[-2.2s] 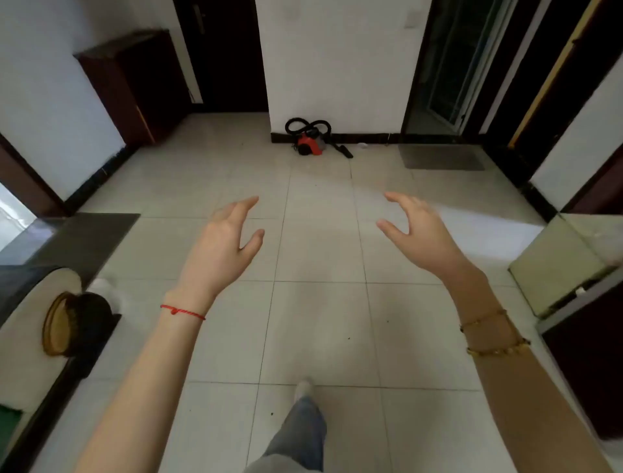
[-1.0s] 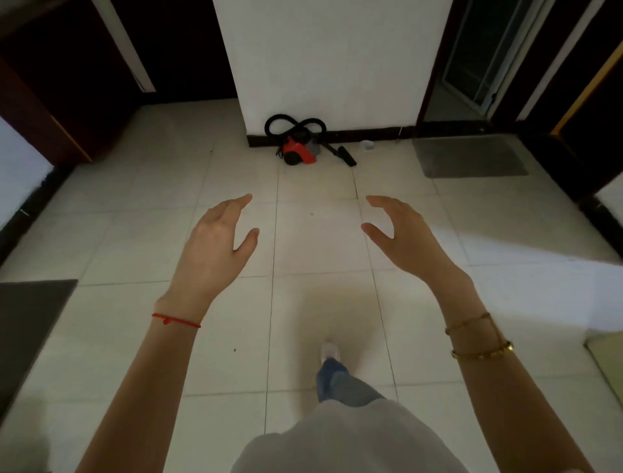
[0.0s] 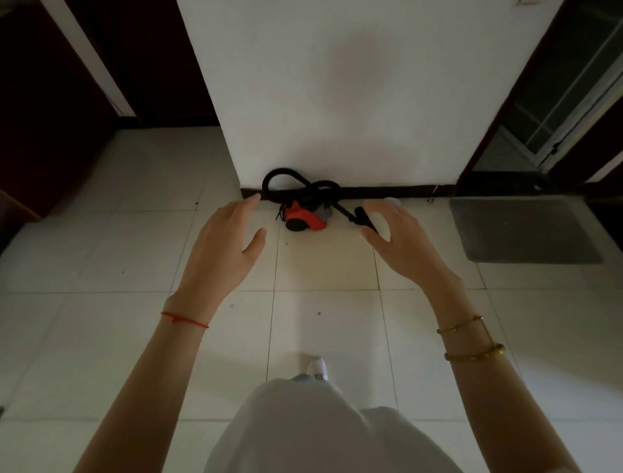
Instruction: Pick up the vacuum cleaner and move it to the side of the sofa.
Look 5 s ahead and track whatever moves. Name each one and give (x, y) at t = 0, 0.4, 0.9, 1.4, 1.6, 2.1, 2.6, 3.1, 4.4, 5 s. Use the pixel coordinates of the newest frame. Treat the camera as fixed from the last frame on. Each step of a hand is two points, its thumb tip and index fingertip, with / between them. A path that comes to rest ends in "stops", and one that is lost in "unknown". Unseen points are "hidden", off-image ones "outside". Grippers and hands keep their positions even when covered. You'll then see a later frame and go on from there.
black vacuum hose with wand and nozzle: (310, 186) (310, 186) (310, 186) (310, 186) (310, 186) (310, 186) (303, 186) (302, 186) (295, 187) (302, 167)
left hand: (262, 229)/(255, 195) (287, 144)/(282, 119) (287, 119)/(282, 105) (288, 155)/(286, 148) (289, 173)/(288, 168) (294, 198)/(293, 195) (294, 200)/(293, 196) (294, 197)/(293, 198) (290, 189)/(285, 193) (296, 178)/(289, 180)
right hand: (362, 226)/(366, 201) (358, 153)/(361, 138) (349, 125)/(351, 117) (326, 149)/(328, 144) (323, 166)/(325, 158) (318, 187)/(319, 175) (312, 187)/(314, 184) (311, 187)/(314, 185) (303, 191)/(307, 189) (308, 176)/(312, 177)

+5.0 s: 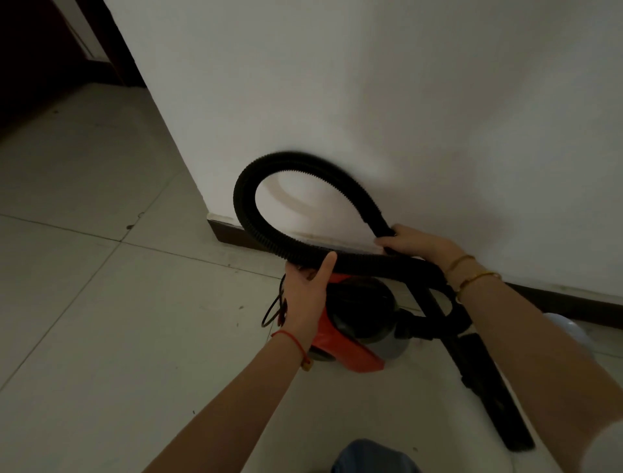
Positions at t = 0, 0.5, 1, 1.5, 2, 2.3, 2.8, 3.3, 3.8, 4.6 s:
red and black vacuum cleaner: (349, 320) (349, 320) (349, 320) (349, 320) (349, 320) (349, 326) (350, 324) (354, 337) (578, 448) hidden
black vacuum hose with wand and nozzle: (360, 215) (420, 180) (438, 181) (436, 184) (441, 186) (440, 192) (434, 196) (487, 169) hidden hidden
black power cord with plug: (275, 307) (275, 307) (275, 307) (320, 277) (365, 278) (386, 291) (379, 283) (417, 279) hidden hidden
left hand: (333, 256)/(312, 250) (377, 238)/(354, 230) (308, 273)/(310, 262) (302, 290)/(298, 284) (344, 270)/(344, 271) (361, 306)/(361, 284) (362, 302)/(363, 277) (377, 312)/(383, 281) unknown
right hand: (371, 241)/(382, 243) (411, 283)/(445, 226) (427, 262)/(457, 237) (421, 258)/(452, 235) (426, 259)/(455, 237) (426, 258)/(455, 238) (434, 260)/(454, 239) (489, 252)/(501, 224) unknown

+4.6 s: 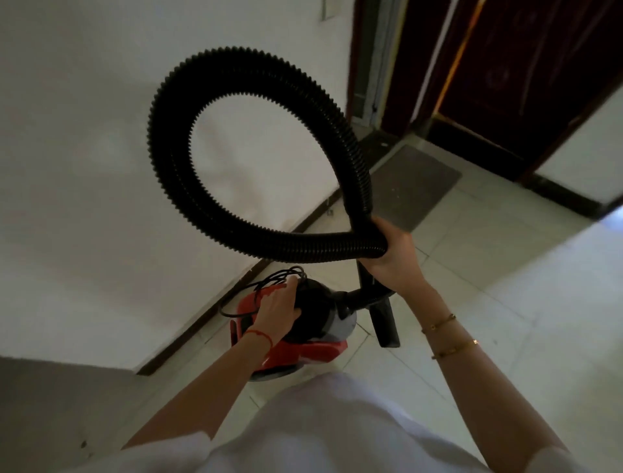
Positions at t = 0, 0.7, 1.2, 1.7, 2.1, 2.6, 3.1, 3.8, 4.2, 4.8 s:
red and black vacuum cleaner: (295, 326) (446, 387) outside outside outside outside outside outside hidden outside
black vacuum hose with wand and nozzle: (353, 180) outside outside hidden hidden hidden hidden hidden hidden hidden
black power cord with plug: (280, 276) (488, 346) outside outside outside outside hidden hidden hidden hidden
left hand: (298, 304)/(298, 277) (485, 387)/(506, 366) outside outside outside outside unknown
right hand: (355, 246)/(354, 228) outside outside unknown

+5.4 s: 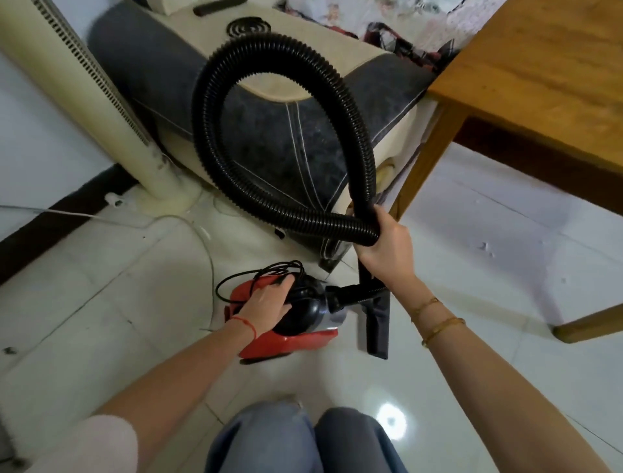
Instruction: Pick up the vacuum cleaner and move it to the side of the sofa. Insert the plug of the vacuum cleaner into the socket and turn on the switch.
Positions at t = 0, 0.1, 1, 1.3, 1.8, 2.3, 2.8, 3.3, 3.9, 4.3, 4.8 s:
black vacuum hose with wand and nozzle: (361, 171) (352, 184) (337, 194) (338, 200) (340, 196) (343, 191) (341, 193) (334, 191) (330, 184) stops
black power cord with plug: (276, 269) (275, 273) (281, 280) (291, 274) (297, 260) (299, 256) (299, 254) (270, 252) (206, 298) (179, 313) (174, 342)
left hand: (291, 303)/(294, 279) (288, 304)/(292, 281) (303, 295)/(292, 292) (288, 276)/(282, 274) (287, 259)/(287, 246) (284, 260)/(291, 250) (284, 257)/(288, 249) (261, 265)/(262, 272) (209, 314)/(221, 314) (192, 327)/(199, 335) (163, 345)/(168, 343)
right hand: (354, 238)/(361, 209) (348, 242)/(355, 214) (317, 245)/(351, 202) (306, 260)/(351, 208) (329, 234)/(354, 198) (341, 230)/(354, 199) (341, 228)/(352, 198) (311, 253)/(353, 201) (211, 312)/(212, 300) (180, 317)/(180, 322) (172, 340)/(176, 340)

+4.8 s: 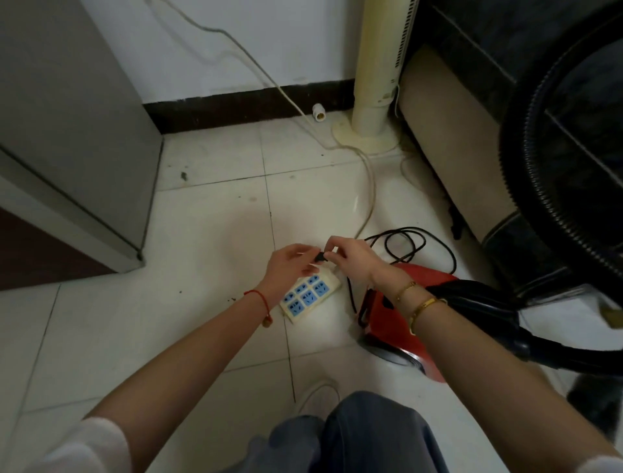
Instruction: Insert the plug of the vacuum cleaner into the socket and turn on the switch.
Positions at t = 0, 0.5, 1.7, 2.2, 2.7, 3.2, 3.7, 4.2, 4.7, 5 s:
black power cord with plug: (322, 257) (305, 273) (300, 298) (296, 298) (303, 293) stops
left hand: (317, 250)/(319, 253) (272, 290)/(273, 289) (300, 315)/(286, 290) (300, 315)/(284, 288) (298, 322)/(285, 290) (376, 294)/(391, 270) (395, 315)/(407, 289) (393, 302)/(400, 300) (402, 307)/(414, 296) (492, 322)/(500, 322)
right hand: (326, 252)/(327, 256) (308, 269)/(308, 268) (299, 287)/(303, 281) (295, 291)/(297, 285) (292, 284)/(303, 281) (431, 284)/(433, 277) (455, 300)/(460, 292) (452, 298)/(454, 288) (464, 300)/(466, 286) (539, 330)/(527, 325)

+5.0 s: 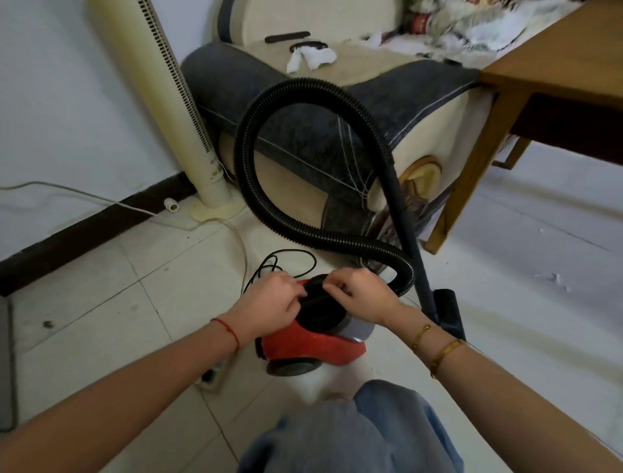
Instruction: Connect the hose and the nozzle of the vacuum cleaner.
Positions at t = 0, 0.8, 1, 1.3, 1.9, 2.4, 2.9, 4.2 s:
black vacuum hose with wand and nozzle: (378, 151) (366, 158) (364, 166) (374, 199) (402, 213) (398, 211) (404, 253) (453, 230)
left hand: (296, 297)/(308, 293) (397, 193)/(401, 192) (399, 192)/(399, 195) (417, 215)/(418, 217) (458, 226)/(455, 222) (457, 228)/(455, 218) (471, 260)/(468, 252) (499, 237)/(496, 232)
right hand: (323, 285)/(323, 286) (396, 241)/(407, 226) (400, 236)/(408, 225) (427, 245)/(431, 232) (466, 251)/(464, 238) (477, 251)/(474, 241) (477, 273)/(478, 261) (517, 239)/(517, 231)

